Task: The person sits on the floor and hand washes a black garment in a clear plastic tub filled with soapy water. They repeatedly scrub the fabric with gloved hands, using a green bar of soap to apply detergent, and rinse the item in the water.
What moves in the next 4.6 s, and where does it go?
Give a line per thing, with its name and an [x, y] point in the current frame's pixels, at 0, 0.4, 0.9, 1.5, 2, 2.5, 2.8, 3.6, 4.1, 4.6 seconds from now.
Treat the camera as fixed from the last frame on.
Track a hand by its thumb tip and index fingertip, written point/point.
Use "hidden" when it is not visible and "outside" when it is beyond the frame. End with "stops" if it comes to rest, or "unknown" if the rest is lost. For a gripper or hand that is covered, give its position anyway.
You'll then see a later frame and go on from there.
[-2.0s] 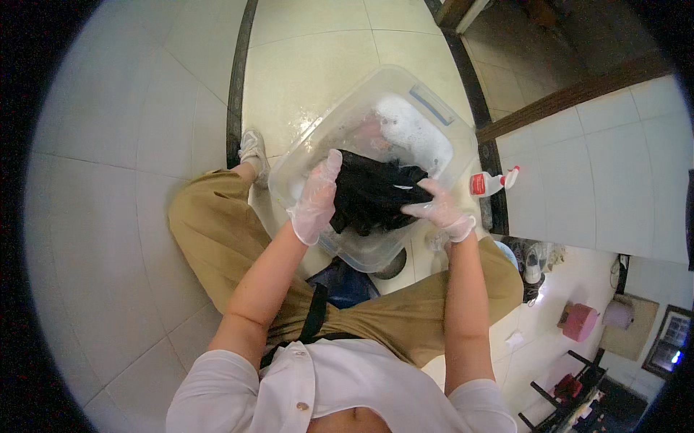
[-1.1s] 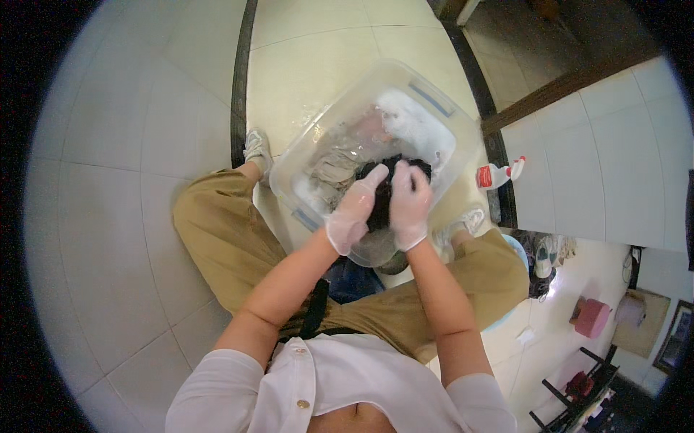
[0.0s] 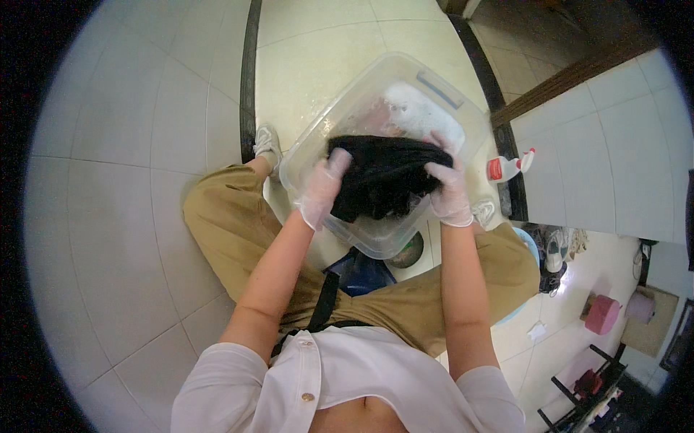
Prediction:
black garment: [385, 175] [410, 175] [386, 186] [408, 177] [426, 172] [436, 173] [439, 169] [396, 176] [387, 176] [384, 178]
left hand: [345, 151]/[350, 155] [379, 167]/[399, 176] [377, 167]/[384, 164] [376, 202]/[376, 192] [368, 193]/[366, 177] [391, 194]/[389, 177] [374, 166]/[370, 164] [347, 177]/[349, 182] [332, 177]/[332, 182] [334, 182]/[335, 187]
right hand: [428, 158]/[425, 144] [366, 183]/[373, 184] [389, 168]/[392, 147] [428, 150]/[428, 139] [485, 144]/[482, 135] [496, 148]/[496, 139] [502, 148]/[501, 139] [398, 235]/[399, 235] [386, 246]/[390, 248] [397, 251]/[399, 251]

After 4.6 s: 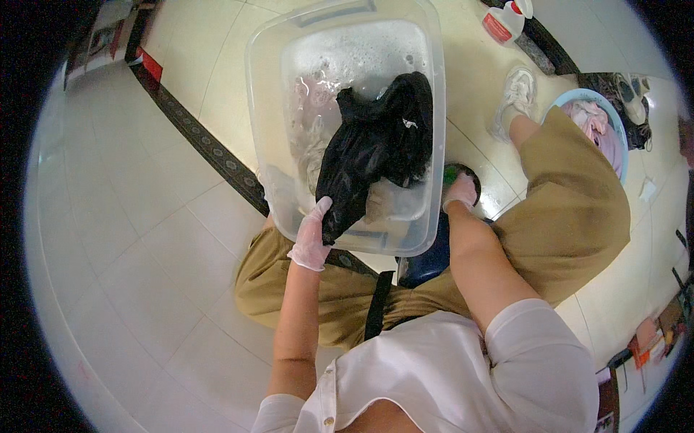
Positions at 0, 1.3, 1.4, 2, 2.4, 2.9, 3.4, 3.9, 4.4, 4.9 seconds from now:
black garment: [375, 146] [376, 144] [377, 143] [384, 141] [370, 151] [350, 161] [334, 177] [314, 190] [331, 181] [322, 192]
left hand: [328, 200]/[337, 195] [335, 203]/[341, 198] [334, 200]/[342, 196] [333, 197]/[345, 190] [308, 189]/[326, 177] [298, 197]/[322, 182] [280, 222]/[299, 198] [271, 224]/[280, 209] [257, 258]/[266, 219] [291, 237]/[255, 225]
right hand: [457, 183]/[460, 180] [449, 194]/[458, 190] [451, 196]/[459, 189] [461, 191]/[467, 187] [488, 151]/[495, 143] [318, 207]/[309, 192] [299, 219]/[295, 210] [299, 204]/[294, 197] [366, 106]/[370, 122] [284, 214]/[286, 210]

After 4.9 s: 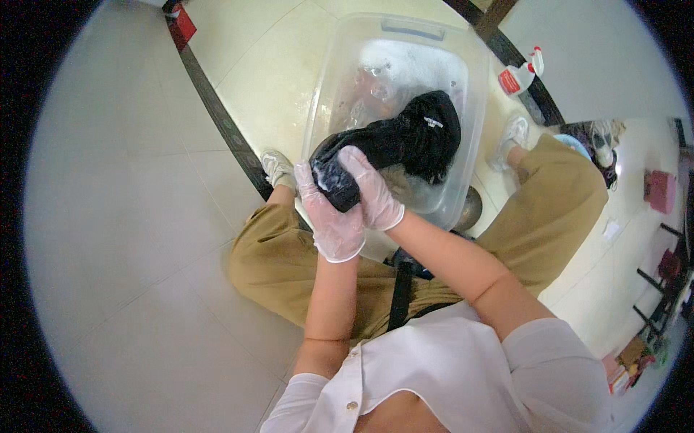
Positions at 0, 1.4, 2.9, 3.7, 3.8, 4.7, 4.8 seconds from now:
black garment: [396, 144] [429, 137] [392, 161] [443, 144] [446, 147] [395, 169] [403, 167]
green bar of soap: hidden hidden [387, 155] hidden hidden [485, 171] [451, 192]
left hand: [353, 178]/[320, 154] [342, 169]/[360, 153] [318, 157]/[341, 142] [341, 133]/[349, 135] [341, 131]/[355, 136] [305, 124]/[343, 117] [320, 124]/[355, 119]
right hand: [341, 161]/[338, 162] [353, 169]/[347, 160] [409, 121]/[403, 130] [316, 133]/[310, 106] [316, 140]/[308, 132] [499, 153]/[493, 157] [474, 172]/[471, 175]

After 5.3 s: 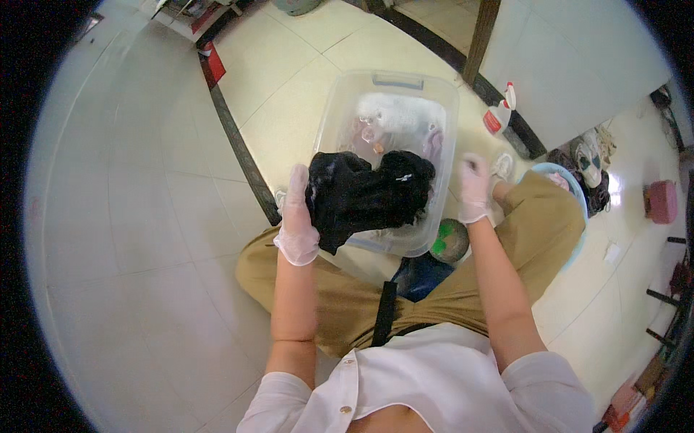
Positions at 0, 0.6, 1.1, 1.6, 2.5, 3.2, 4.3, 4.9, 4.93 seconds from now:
black garment: [367, 197] [386, 184] [402, 205] [378, 179] [403, 194] [369, 182] [374, 180] [407, 165] [399, 167]
left hand: [299, 166]/[341, 162] [353, 204]/[336, 190] [383, 172]/[392, 169] [331, 160]/[330, 155] [377, 168]/[393, 160] [323, 155]/[311, 142] [316, 138]/[346, 138] [364, 169]/[378, 158] [359, 167]/[373, 159]
right hand: [458, 171]/[463, 159] [394, 147]/[381, 140] [379, 163]/[383, 163] [392, 139]/[384, 142] [381, 163]/[386, 164] [393, 175]/[379, 164] [380, 128]/[376, 133] [362, 175]/[365, 169] [356, 190]/[362, 185]

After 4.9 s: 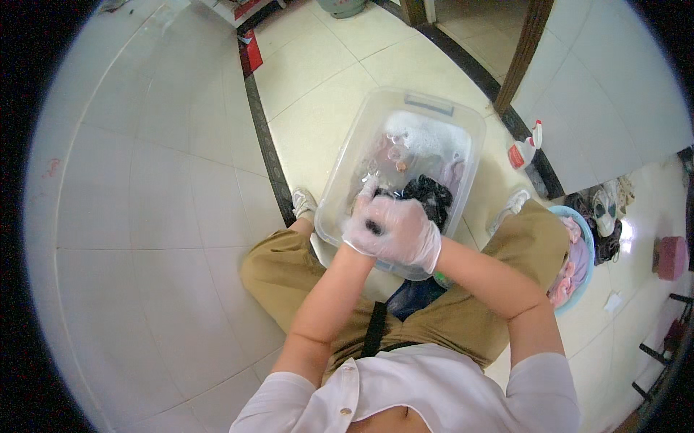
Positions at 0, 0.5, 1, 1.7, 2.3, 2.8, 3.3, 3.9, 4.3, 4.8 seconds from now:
black garment: [423, 197] [410, 220] [423, 197] [423, 224] [386, 206] [413, 198] [411, 220] [424, 204] [444, 203] [393, 202]
left hand: [386, 190]/[400, 184] [384, 180]/[398, 182] [406, 208]/[411, 197] [408, 197]/[410, 189] [343, 195]/[356, 178] [378, 190]/[395, 179] [399, 193]/[413, 185] [390, 199]/[396, 182] [393, 192]/[403, 188] [340, 175]/[344, 162]
right hand: [379, 211]/[385, 208] [399, 170]/[395, 172] [421, 153]/[412, 148] [398, 183]/[402, 188] [408, 225]/[401, 201] [385, 213]/[385, 193] [408, 180]/[410, 180] [430, 164]/[424, 141] [383, 204]/[390, 203] [419, 195]/[414, 174]

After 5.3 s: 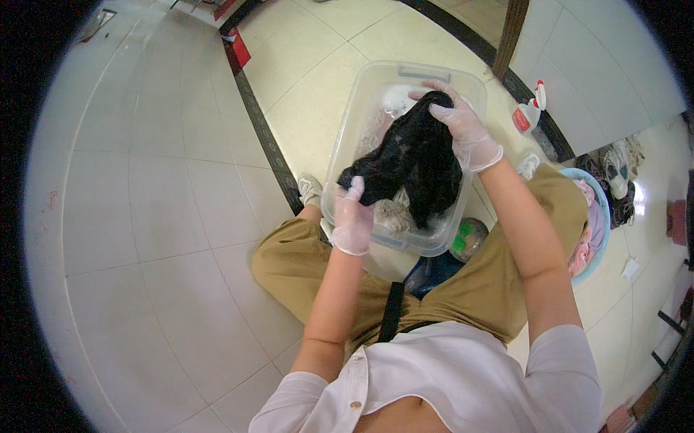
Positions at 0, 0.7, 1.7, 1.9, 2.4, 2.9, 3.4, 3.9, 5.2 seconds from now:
black garment: [412, 157] [428, 176] [379, 180] [416, 168] [410, 186] [399, 188] [381, 191] [420, 198] [412, 173]
left hand: [359, 179]/[351, 166] [374, 181]/[393, 177] [311, 175]/[308, 165] [372, 216]/[363, 191] [372, 167]/[388, 165] [363, 181]/[374, 158] [332, 187]/[343, 160] [391, 174]/[405, 169] [384, 176]/[378, 161]
right hand: [429, 105]/[421, 86] [382, 180]/[383, 173] [416, 168]/[404, 141] [441, 121]/[416, 95] [379, 182]/[392, 179] [408, 130]/[400, 130] [407, 183]/[395, 159] [397, 176]/[397, 166] [432, 144]/[415, 126]

